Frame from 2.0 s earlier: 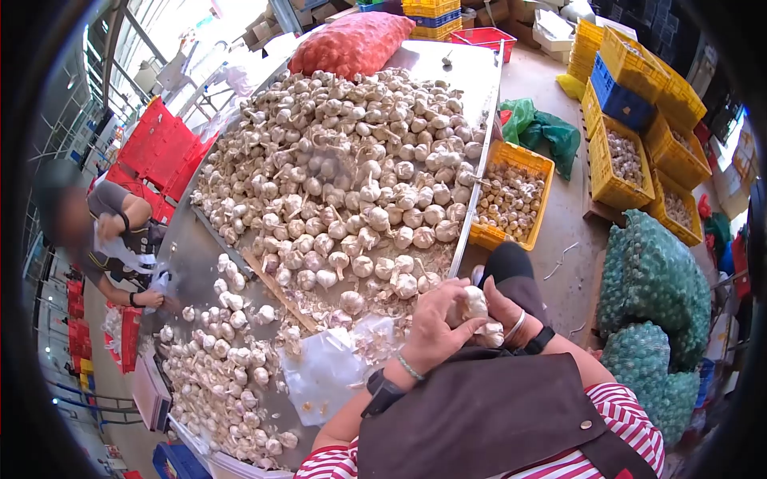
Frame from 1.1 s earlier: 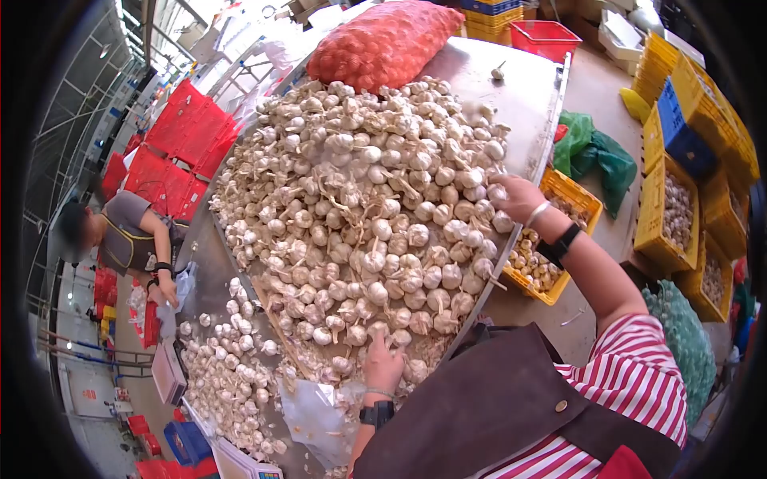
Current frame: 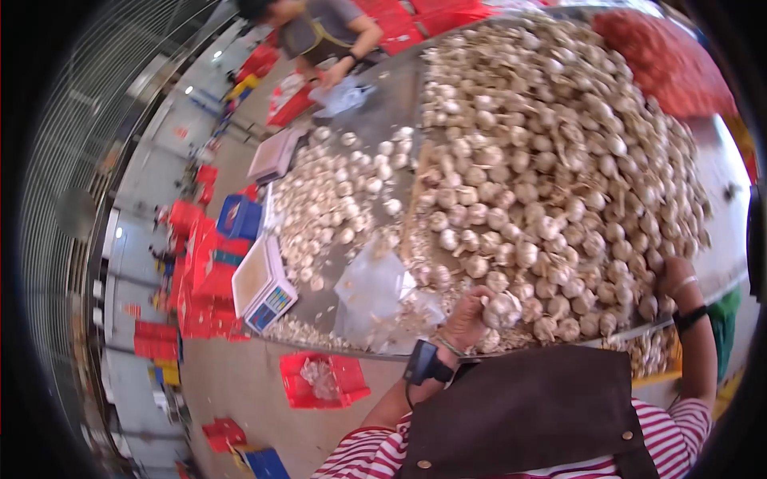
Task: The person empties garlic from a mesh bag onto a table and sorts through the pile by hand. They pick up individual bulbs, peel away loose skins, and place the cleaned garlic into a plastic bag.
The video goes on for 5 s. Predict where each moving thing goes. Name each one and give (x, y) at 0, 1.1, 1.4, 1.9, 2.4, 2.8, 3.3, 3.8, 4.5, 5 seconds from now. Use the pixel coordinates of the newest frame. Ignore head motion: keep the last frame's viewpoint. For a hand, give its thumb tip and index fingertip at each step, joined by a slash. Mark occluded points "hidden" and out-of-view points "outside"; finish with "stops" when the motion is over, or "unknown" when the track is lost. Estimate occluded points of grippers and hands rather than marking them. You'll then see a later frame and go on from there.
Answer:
garlic bulb with stem: (501, 310) (449, 291) (449, 263) (405, 271) (436, 293) (619, 370) hidden hidden hidden hidden
garlic bulb: hidden (568, 260) (511, 279) (423, 228) hidden hidden hidden hidden hidden hidden
garlic bulb: hidden hidden hidden hidden (418, 269) (443, 274) (429, 261) (427, 278) (424, 303) hidden
left hand: (480, 296)/(488, 297) (444, 263)/(462, 275) (432, 253)/(452, 245) (393, 272)/(402, 261) (422, 288)/(436, 288) (443, 285)/(442, 264) (427, 239)/(435, 239) (491, 243)/(496, 236) (417, 256)/(458, 269) (384, 183)/(380, 176)
right hand: (665, 275)/(664, 273) (562, 274)/(575, 250) (502, 291)/(519, 269) (414, 237)/(431, 219) (433, 307)/(433, 279) (605, 372)/(627, 357) (552, 274)/(556, 254) (521, 264)/(523, 240) (448, 265)/(458, 238) (507, 246)/(510, 229)

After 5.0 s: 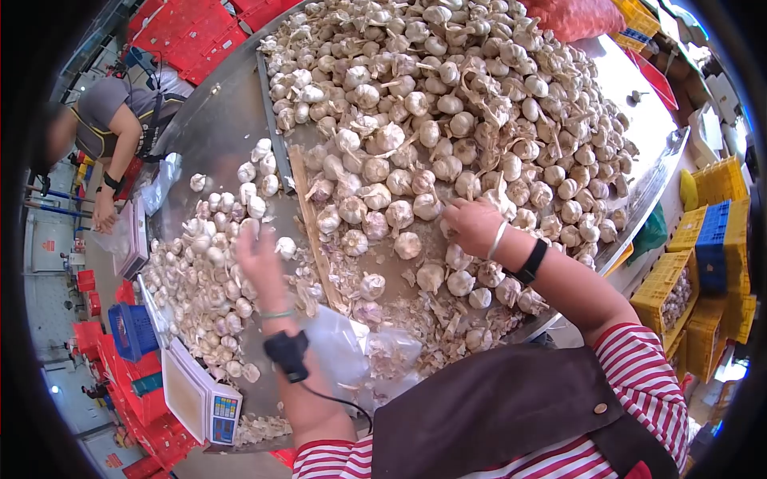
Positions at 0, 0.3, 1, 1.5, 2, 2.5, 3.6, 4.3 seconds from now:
garlic bulb with stem: hidden (510, 202) (408, 312) (420, 342) hidden hidden hidden hidden
handful of garlic bulbs: hidden hidden hidden hidden hidden (407, 242) (435, 349) (264, 280)
left hand: (272, 232)/(261, 223) (442, 213)/(438, 196) (405, 283)/(420, 297) (386, 298)/(436, 291) (198, 288)/(196, 277) (412, 248)/(400, 229) (391, 311)/(443, 301) (237, 287)/(253, 257)
right hand: (456, 239)/(450, 218) (527, 180)/(491, 187) (467, 193)/(470, 180) (450, 340)/(416, 295) (532, 266)/(532, 235) (460, 267)/(439, 257) (446, 363)/(427, 332) (560, 238)/(562, 221)

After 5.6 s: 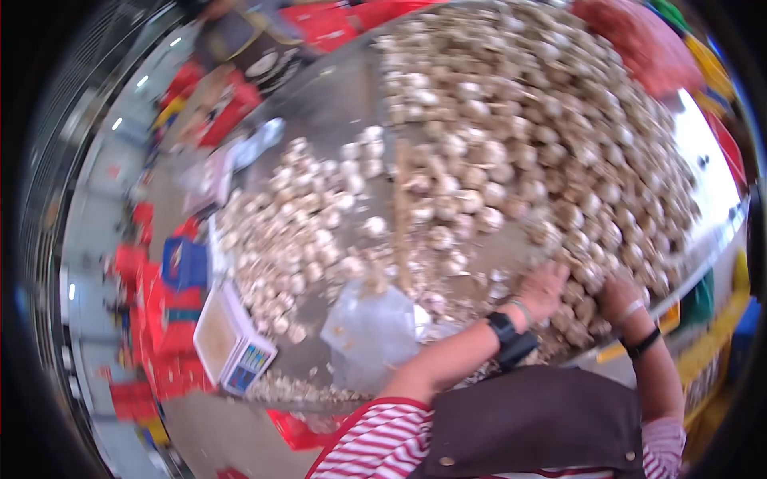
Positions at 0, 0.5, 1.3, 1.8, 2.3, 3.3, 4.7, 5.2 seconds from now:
handful of garlic bulbs: hidden hidden (495, 348) (307, 245) hidden hidden hidden hidden
handful of garlic bulbs: hidden hidden hidden (536, 328) (544, 338) (506, 335) (280, 274) hidden
small garlic bulb: hidden hidden hidden hidden hidden hidden (461, 270) (619, 329)
left hand: (559, 295)/(561, 278) (565, 317)/(576, 290) (520, 355)/(528, 325) (290, 240)/(300, 228) (527, 332)/(541, 321) (501, 305)/(522, 315) (274, 277)/(289, 261) (317, 208)/(291, 198)
right hand: (603, 296)/(600, 281) (620, 291)/(622, 273) (511, 368)/(502, 322) (633, 299)/(641, 278) (586, 308)/(591, 298) (578, 344)/(582, 332) (461, 305)/(459, 286) (606, 343)/(609, 334)

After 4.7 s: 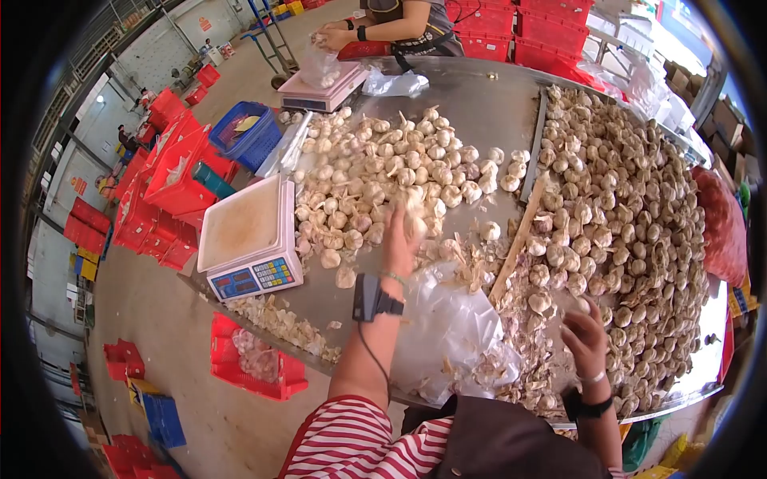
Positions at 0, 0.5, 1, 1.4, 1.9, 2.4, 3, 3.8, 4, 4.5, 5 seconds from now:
small garlic bulb: (579, 307) (615, 415) (613, 414) (618, 420) (625, 427) hidden hidden hidden hidden hidden hidden
garlic bulb: hidden hidden hidden hidden hidden hidden hidden (640, 360) (640, 360) (619, 378) hidden
left hand: (398, 210)/(412, 207) (446, 179)/(427, 154) (504, 237)/(508, 220) (449, 193)/(442, 170) (586, 395)/(606, 376) (628, 378)/(636, 355) (582, 353)/(585, 325) (579, 348)/(588, 315) (569, 360)/(583, 325) (584, 384)/(597, 358) (570, 289)/(573, 263)
right hand: (564, 333)/(568, 318) (602, 422)/(606, 416) (601, 418)/(605, 414) (597, 415)/(600, 414) (615, 431)/(618, 429) (674, 404)/(681, 395) (688, 283)/(700, 264) (625, 331)/(630, 321) (597, 337)/(605, 323) (635, 394)/(650, 377) (652, 428)/(665, 427)

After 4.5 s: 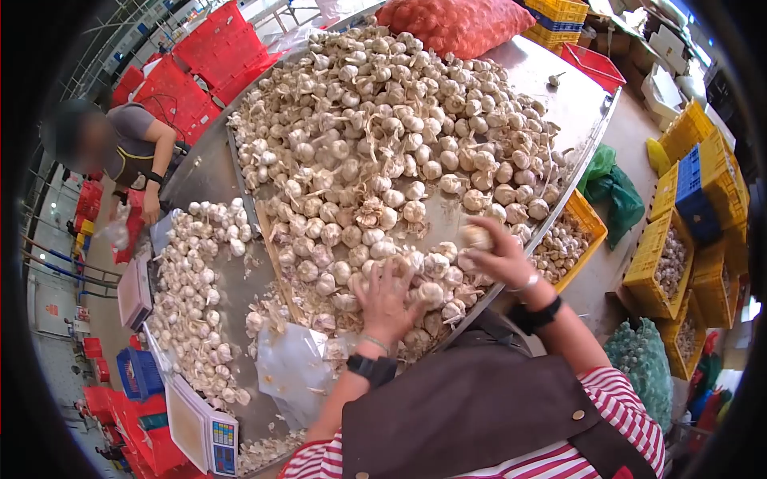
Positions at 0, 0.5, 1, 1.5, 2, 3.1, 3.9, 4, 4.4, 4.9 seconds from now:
garlic bulb: hidden (369, 262) (370, 263) (353, 290) (371, 313) (246, 308) hidden hidden hidden hidden
left hand: (418, 297)/(405, 267) (326, 255)/(306, 239) (381, 272)/(363, 252) (341, 290)/(342, 274) (356, 288)/(375, 300) (225, 312)/(238, 293) (379, 217)/(374, 204) (376, 217)/(365, 209) (447, 274)/(433, 236) (392, 276)/(364, 253)
right hand: (469, 254)/(469, 220) (575, 217)/(590, 197) (420, 243)/(416, 232) (433, 199)/(412, 197) (437, 258)/(426, 254) (465, 276)/(455, 252) (469, 268)/(468, 261) (471, 266)/(470, 260) (459, 239)/(441, 237) (588, 180)/(575, 174)

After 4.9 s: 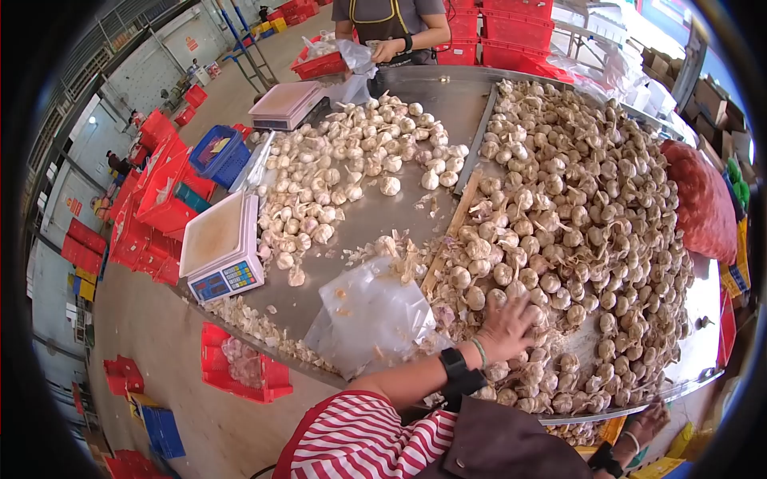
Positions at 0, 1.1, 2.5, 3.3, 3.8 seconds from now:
left hand: (530, 344)/(532, 308) (517, 382)/(526, 357) (558, 293)/(560, 273) (549, 309)/(559, 300) (544, 308)/(552, 294)
right hand: (660, 412)/(658, 400) (608, 390)/(620, 390) (612, 393)/(621, 391) (610, 345)/(621, 326) (604, 330)/(605, 318)

